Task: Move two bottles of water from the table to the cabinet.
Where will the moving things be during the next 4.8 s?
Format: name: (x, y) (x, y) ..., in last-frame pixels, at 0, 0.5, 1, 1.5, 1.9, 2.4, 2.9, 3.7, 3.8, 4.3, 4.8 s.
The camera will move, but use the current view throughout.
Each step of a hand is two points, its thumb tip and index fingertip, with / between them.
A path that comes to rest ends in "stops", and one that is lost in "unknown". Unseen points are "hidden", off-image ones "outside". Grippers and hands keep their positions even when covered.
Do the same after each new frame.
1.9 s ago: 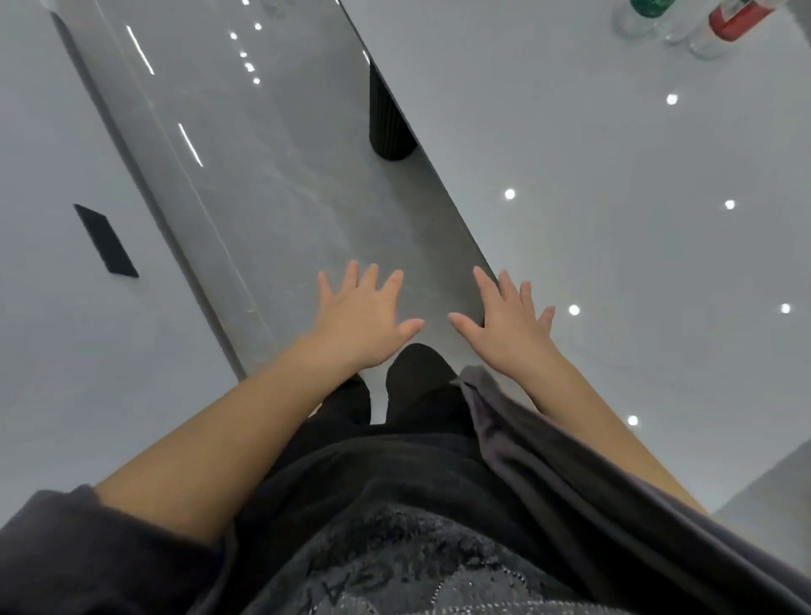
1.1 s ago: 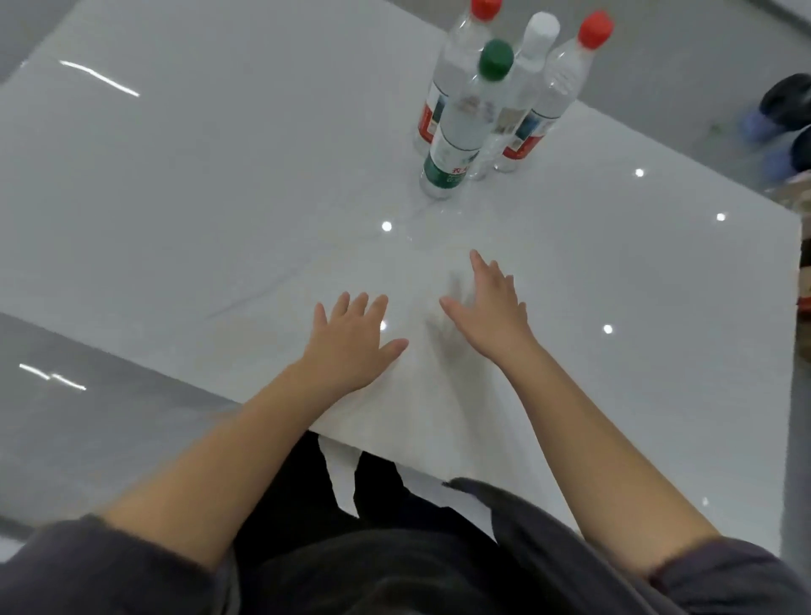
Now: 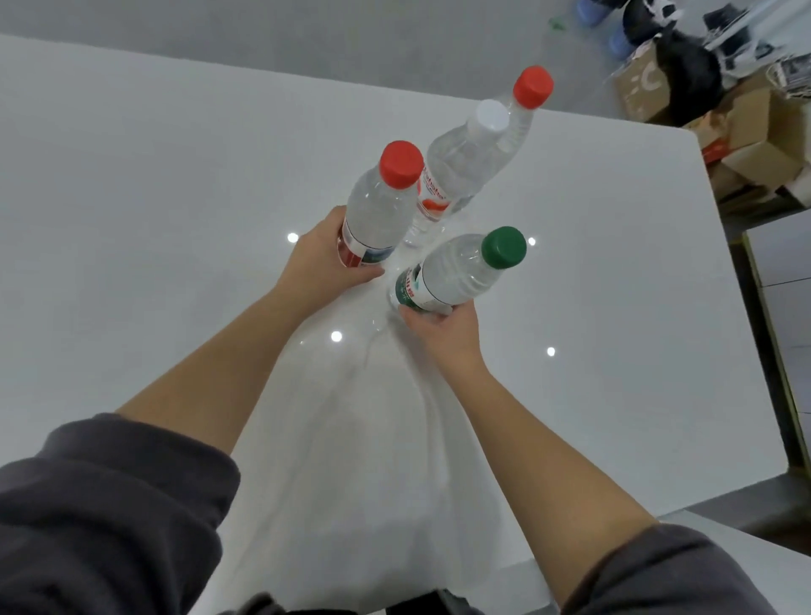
red-capped water bottle: (378, 212) (386, 307) (573, 548) outside hidden hidden hidden hidden hidden hidden outside
green-capped water bottle: (451, 273) (460, 347) (589, 560) outside hidden hidden hidden hidden hidden outside outside
left hand: (382, 268)/(362, 218) (393, 351)/(372, 309) (547, 576)/(539, 533) outside outside unknown
right hand: (396, 305)/(422, 282) (424, 385)/(445, 365) (567, 608)/(581, 592) outside outside unknown

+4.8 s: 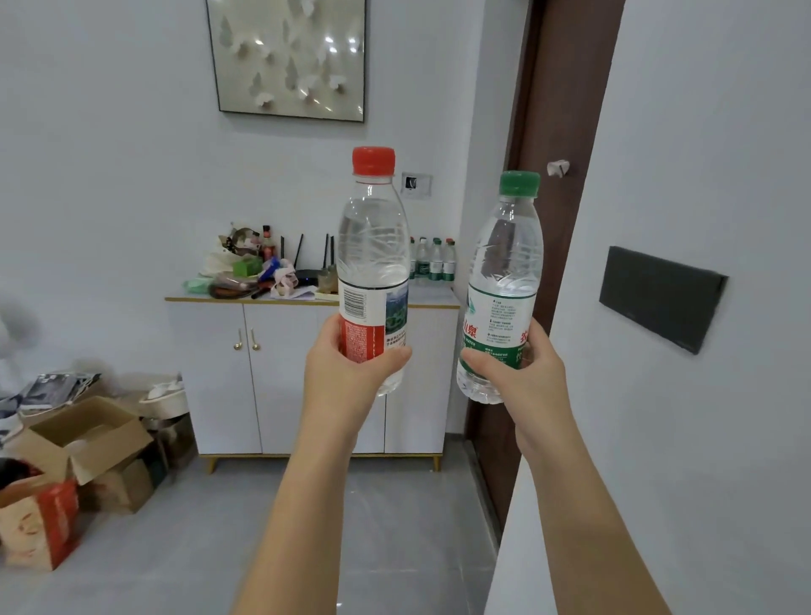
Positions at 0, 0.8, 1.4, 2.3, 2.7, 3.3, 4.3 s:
red-capped water bottle: (374, 273) (400, 245) (415, 242) (430, 245) (433, 263) (437, 272) (439, 272)
green-capped water bottle: (502, 289) (466, 253) (466, 245) (458, 253) (458, 268) stops
left hand: (409, 352)/(382, 313) (418, 285)/(401, 263) (429, 272)/(414, 257) (437, 263)/(431, 253) (442, 278)/(434, 270) (445, 285)/(437, 278) (443, 286)/(434, 280)
right hand: (462, 356)/(493, 307) (444, 290)/(460, 263) (448, 272)/(462, 254) (445, 268)/(460, 258) (448, 280)/(458, 272) (446, 286)/(452, 275) (448, 287)/(454, 282)

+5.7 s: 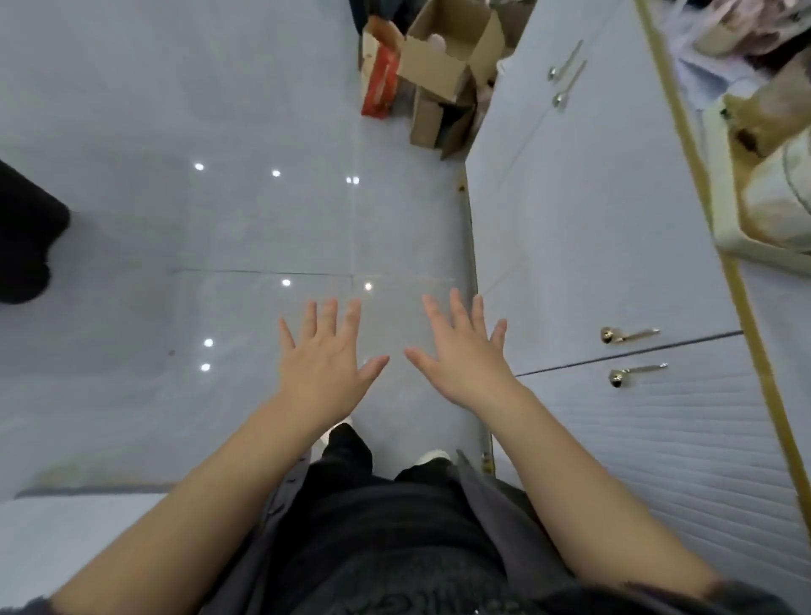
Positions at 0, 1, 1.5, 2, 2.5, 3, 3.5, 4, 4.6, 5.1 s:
left hand: (386, 345)/(351, 288) (39, 284)/outside outside outside outside outside outside outside outside outside
right hand: (407, 342)/(429, 290) (62, 274)/(48, 236) outside outside outside outside outside outside outside outside

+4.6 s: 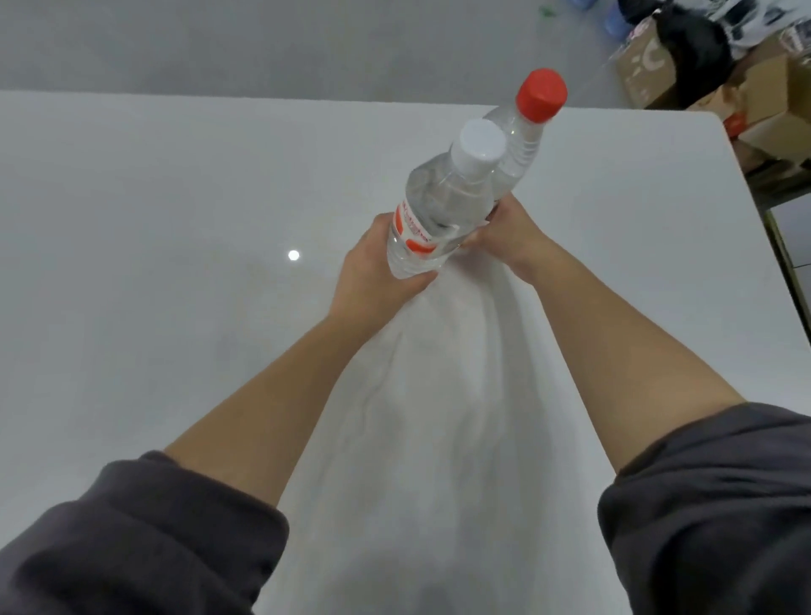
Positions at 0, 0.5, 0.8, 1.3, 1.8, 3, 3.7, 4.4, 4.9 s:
white-capped water bottle with orange label: (440, 207) (419, 255) (486, 379) outside outside hidden outside outside outside
red-capped water bottle: (509, 150) (509, 276) (588, 423) outside outside hidden hidden outside outside
left hand: (437, 267)/(407, 229) (433, 315)/(411, 263) (506, 449)/(497, 392) outside outside unknown
right hand: (446, 249)/(449, 208) (453, 314)/(479, 281) (527, 439)/(544, 430) outside outside unknown

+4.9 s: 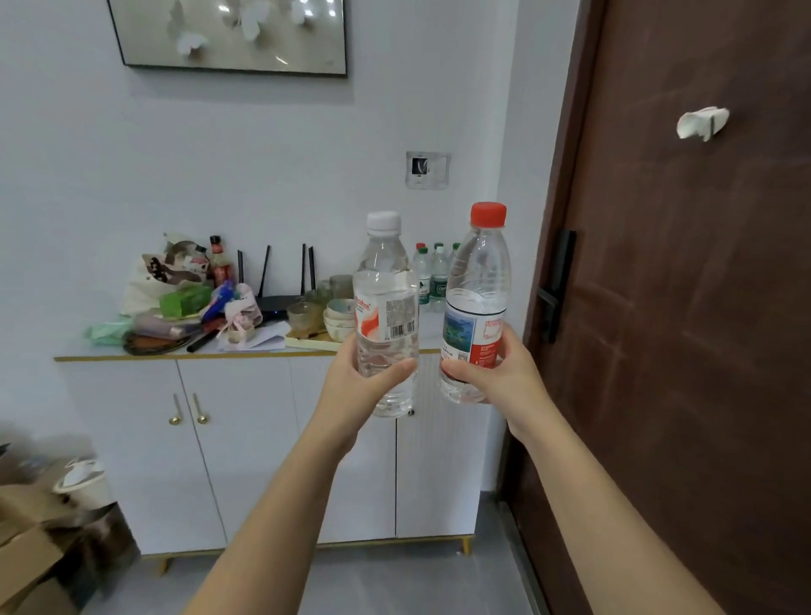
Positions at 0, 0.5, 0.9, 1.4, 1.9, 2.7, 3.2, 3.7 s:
white-capped water bottle with orange label: (387, 314) (405, 273) (413, 281) (421, 293) (424, 290) stops
red-capped water bottle: (475, 304) (465, 267) (452, 275) (449, 286) (444, 281) stops
left hand: (416, 366)/(393, 330) (423, 302)/(406, 283) (427, 299)/(413, 286) (433, 309)/(422, 298) (429, 310)/(418, 297) (437, 301)/(420, 291) stops
right hand: (442, 368)/(464, 324) (445, 306)/(462, 282) (436, 305)/(452, 289) (437, 313)/(450, 301) (441, 308)/(451, 302) (467, 303)/(489, 295) (462, 304)/(475, 299) (464, 309)/(480, 300)

